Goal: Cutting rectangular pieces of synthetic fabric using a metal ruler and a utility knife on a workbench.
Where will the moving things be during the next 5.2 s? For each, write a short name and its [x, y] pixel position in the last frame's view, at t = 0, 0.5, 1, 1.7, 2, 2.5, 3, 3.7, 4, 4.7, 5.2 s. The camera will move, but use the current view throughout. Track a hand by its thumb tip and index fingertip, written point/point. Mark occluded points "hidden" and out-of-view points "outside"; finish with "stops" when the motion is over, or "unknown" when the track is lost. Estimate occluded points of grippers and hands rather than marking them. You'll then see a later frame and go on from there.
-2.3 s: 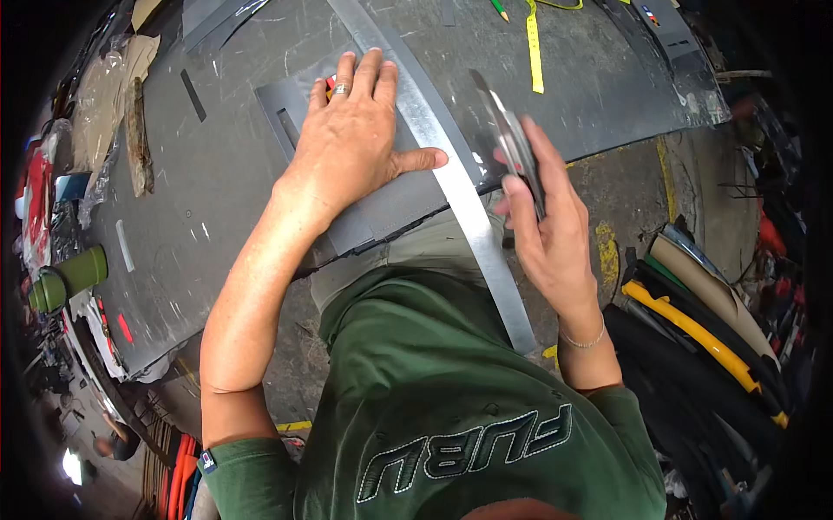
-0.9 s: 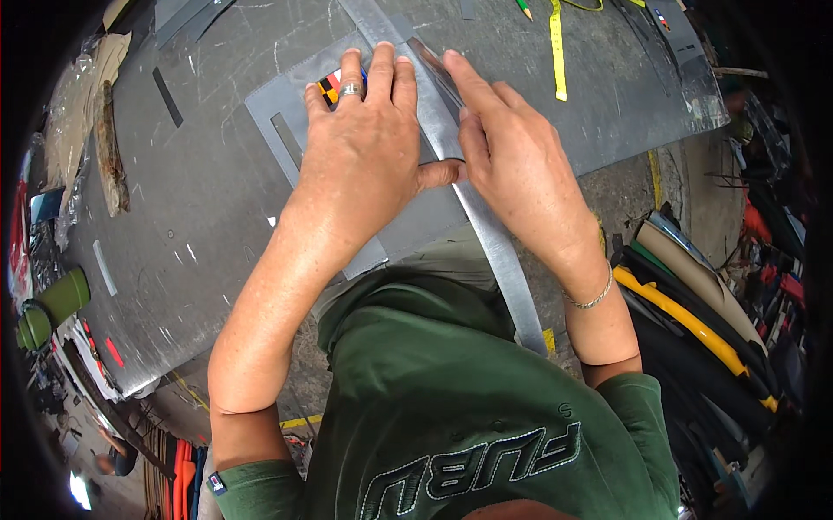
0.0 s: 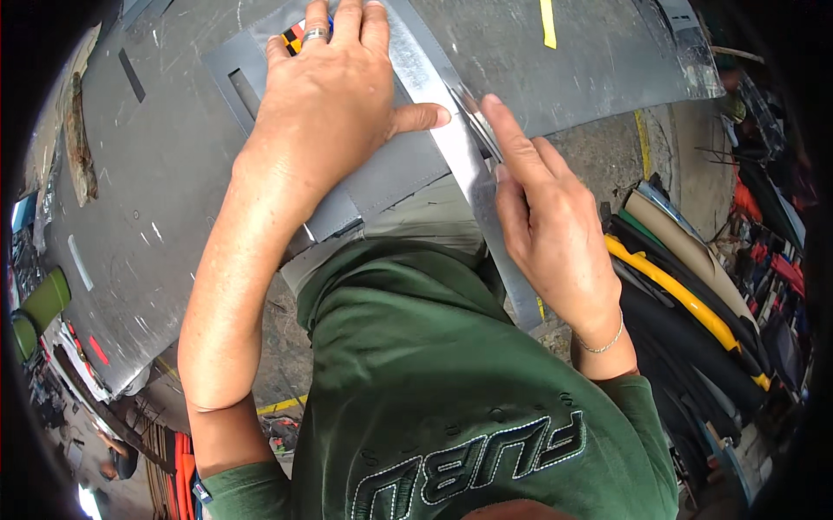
long metal ruler: [450, 127] [450, 127] [450, 127] [450, 127] [450, 127] [450, 127] [450, 127] [450, 127] [450, 127] [450, 127] [495, 33]
utility knife: [483, 131] [498, 162] [606, 157] [446, 52] [447, 65] [451, 67] [450, 81] [465, 36] [668, 25] [578, 191] [536, 223]
gray fabric panel with colorful flag patch: [349, 110] [349, 110] [349, 110] [349, 110] [349, 110] [349, 110] [349, 110] [349, 110] [349, 110] [339, 98] [323, 88]
right hand: [514, 177]/[495, 101] [524, 222]/[515, 137] [616, 203]/[624, 148] outside outside outside outside outside [728, 64]/[715, 39] [551, 203]/[562, 198] [520, 218]/[541, 197]

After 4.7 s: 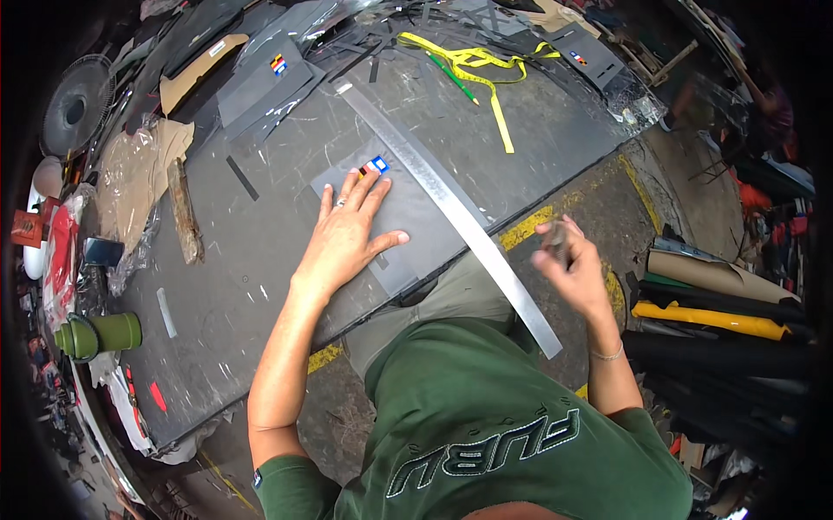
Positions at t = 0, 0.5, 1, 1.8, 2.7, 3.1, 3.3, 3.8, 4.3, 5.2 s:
long metal ruler: [456, 211] [476, 157] [512, 168] [486, 198] [434, 236] [440, 234] [432, 224] stops
utility knife: [557, 242] [543, 281] [555, 265] [559, 273] [509, 298] [517, 288] [519, 277] [503, 258] [493, 247] [502, 243]
gray fabric panel with colorful flag patch: [397, 212] [388, 205] [389, 172] [448, 161] stops
left hand: [409, 240]/[388, 183] [407, 230]/[377, 184] [404, 218]/[373, 182] [399, 212]/[356, 170] [412, 227]/[359, 176] [413, 226]/[363, 175] [410, 208]/[364, 164] [414, 203]/[373, 165] [413, 211]/[372, 160] [419, 213]/[371, 164]
right hand: [541, 256]/[549, 252] [530, 281]/[541, 261] [545, 268]/[559, 245] [541, 280]/[543, 277] [504, 304]/[503, 286] [503, 296]/[507, 287] [502, 286]/[505, 277] [486, 270]/[487, 271] [475, 261]/[473, 264] [478, 260]/[480, 262]

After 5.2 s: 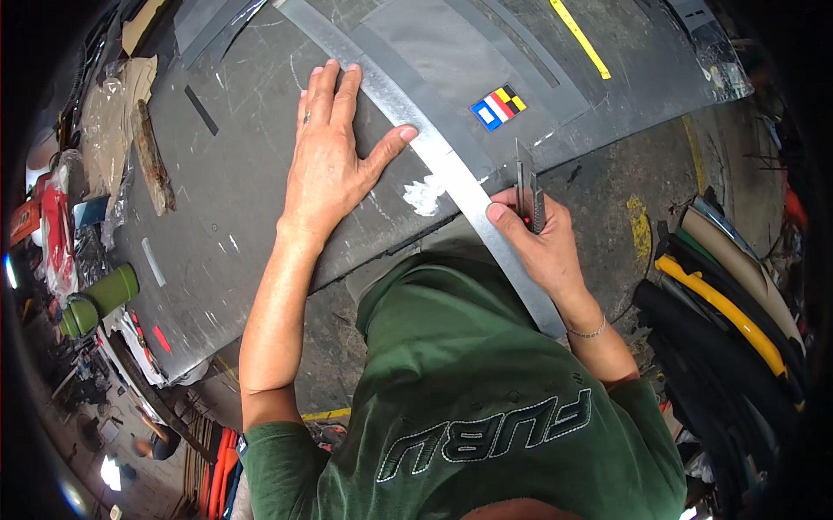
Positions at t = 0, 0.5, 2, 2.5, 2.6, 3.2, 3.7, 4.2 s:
long metal ruler: [435, 151] [438, 155] [441, 155] [442, 155] [442, 156] [434, 161] [434, 169] [441, 159]
utility knife: [530, 190] [528, 189] [528, 185] [530, 183] [530, 183] [517, 215] [477, 247] [520, 210]
right hand: [494, 208]/[497, 209] [492, 207]/[493, 207] [497, 203]/[495, 207] [498, 203]/[495, 209] [500, 202]/[496, 208] [481, 231]/[492, 217] [488, 245]/[489, 221] [489, 218]/[500, 212]

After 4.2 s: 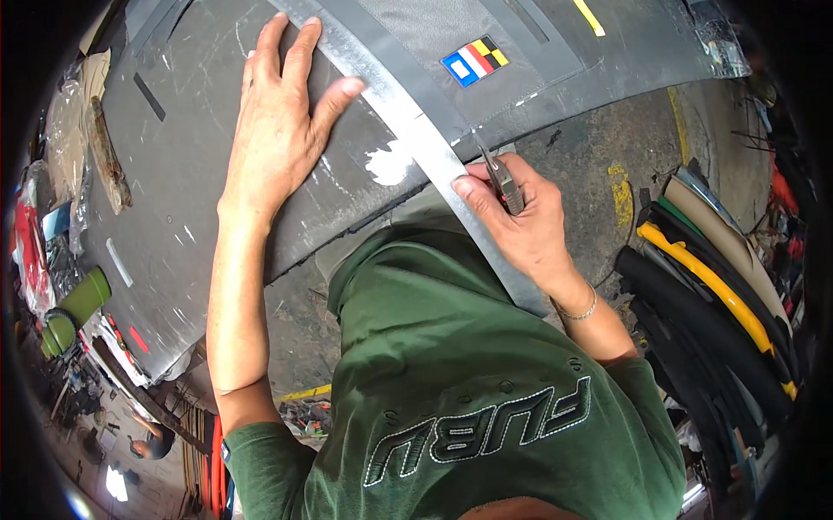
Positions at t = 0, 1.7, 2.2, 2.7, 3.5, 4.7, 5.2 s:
utility knife: [500, 177] [502, 151] [503, 153] [500, 149] [509, 166] [512, 178] [513, 181]
left hand: [364, 84]/[320, 22] [383, 122]/[318, 19] unknown

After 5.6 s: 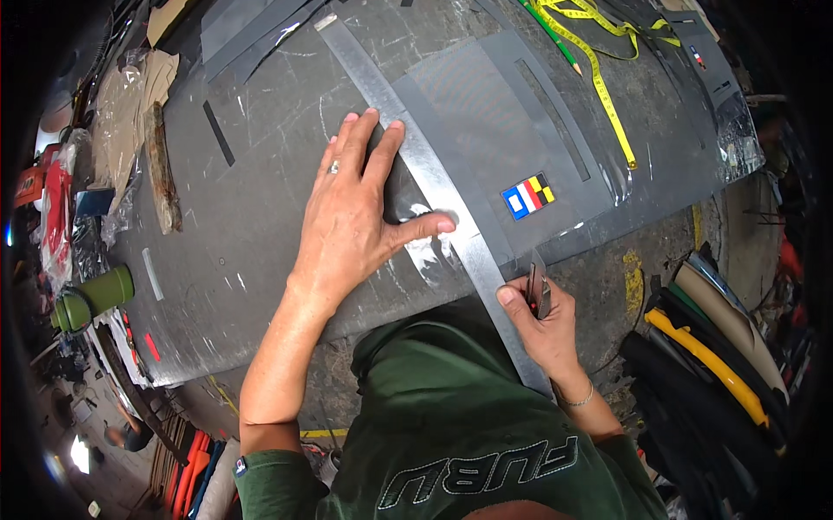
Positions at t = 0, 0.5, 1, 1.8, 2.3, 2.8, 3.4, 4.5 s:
long metal ruler: [453, 212] [463, 235] [468, 242] stops
utility knife: [538, 287] [533, 268] [536, 262] [617, 262] [654, 262] [578, 267] [591, 272] [444, 147]
left hand: [451, 236]/[402, 127] [449, 212]/[397, 117] [455, 228]/[396, 117] [451, 223]/[397, 113] [460, 227]/[398, 115] [452, 220]/[391, 109] [455, 219]/[392, 108] [457, 218]/[407, 114]

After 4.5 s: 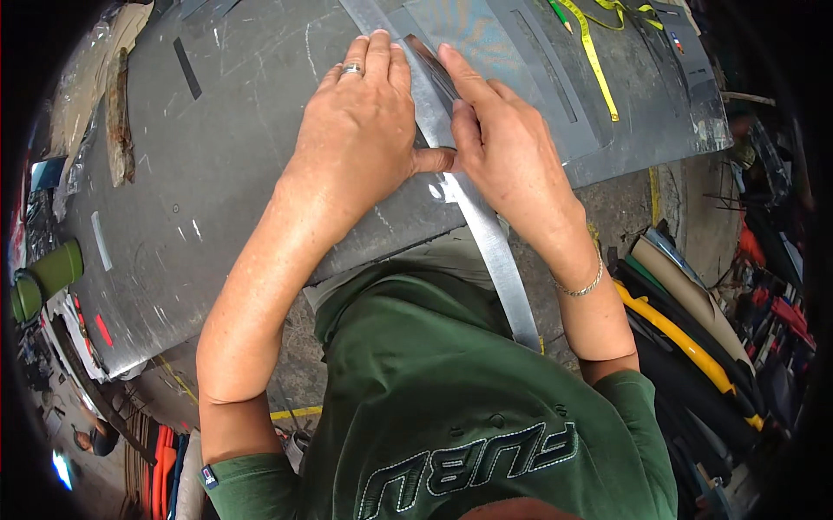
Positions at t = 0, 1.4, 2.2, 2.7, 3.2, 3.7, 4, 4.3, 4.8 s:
utility knife: [436, 75] [442, 92] [496, 180] [595, 200] [677, 126] [479, 114] [471, 111] [470, 112] [472, 126]
left hand: [438, 154]/[397, 45] [472, 154]/[424, 30] [449, 152]/[390, 41] [450, 149]/[389, 45] [441, 150]/[386, 44] [447, 154]/[381, 41] [450, 155]/[391, 44] [448, 152]/[416, 50] [453, 159]/[398, 39]
right hand: [466, 109]/[451, 50] [474, 122]/[449, 69] [527, 232]/[509, 163] [580, 240]/[606, 186] [677, 138]/[679, 119] outside/[453, 33] outside/[446, 33] outside/[444, 33] outside/[447, 37]

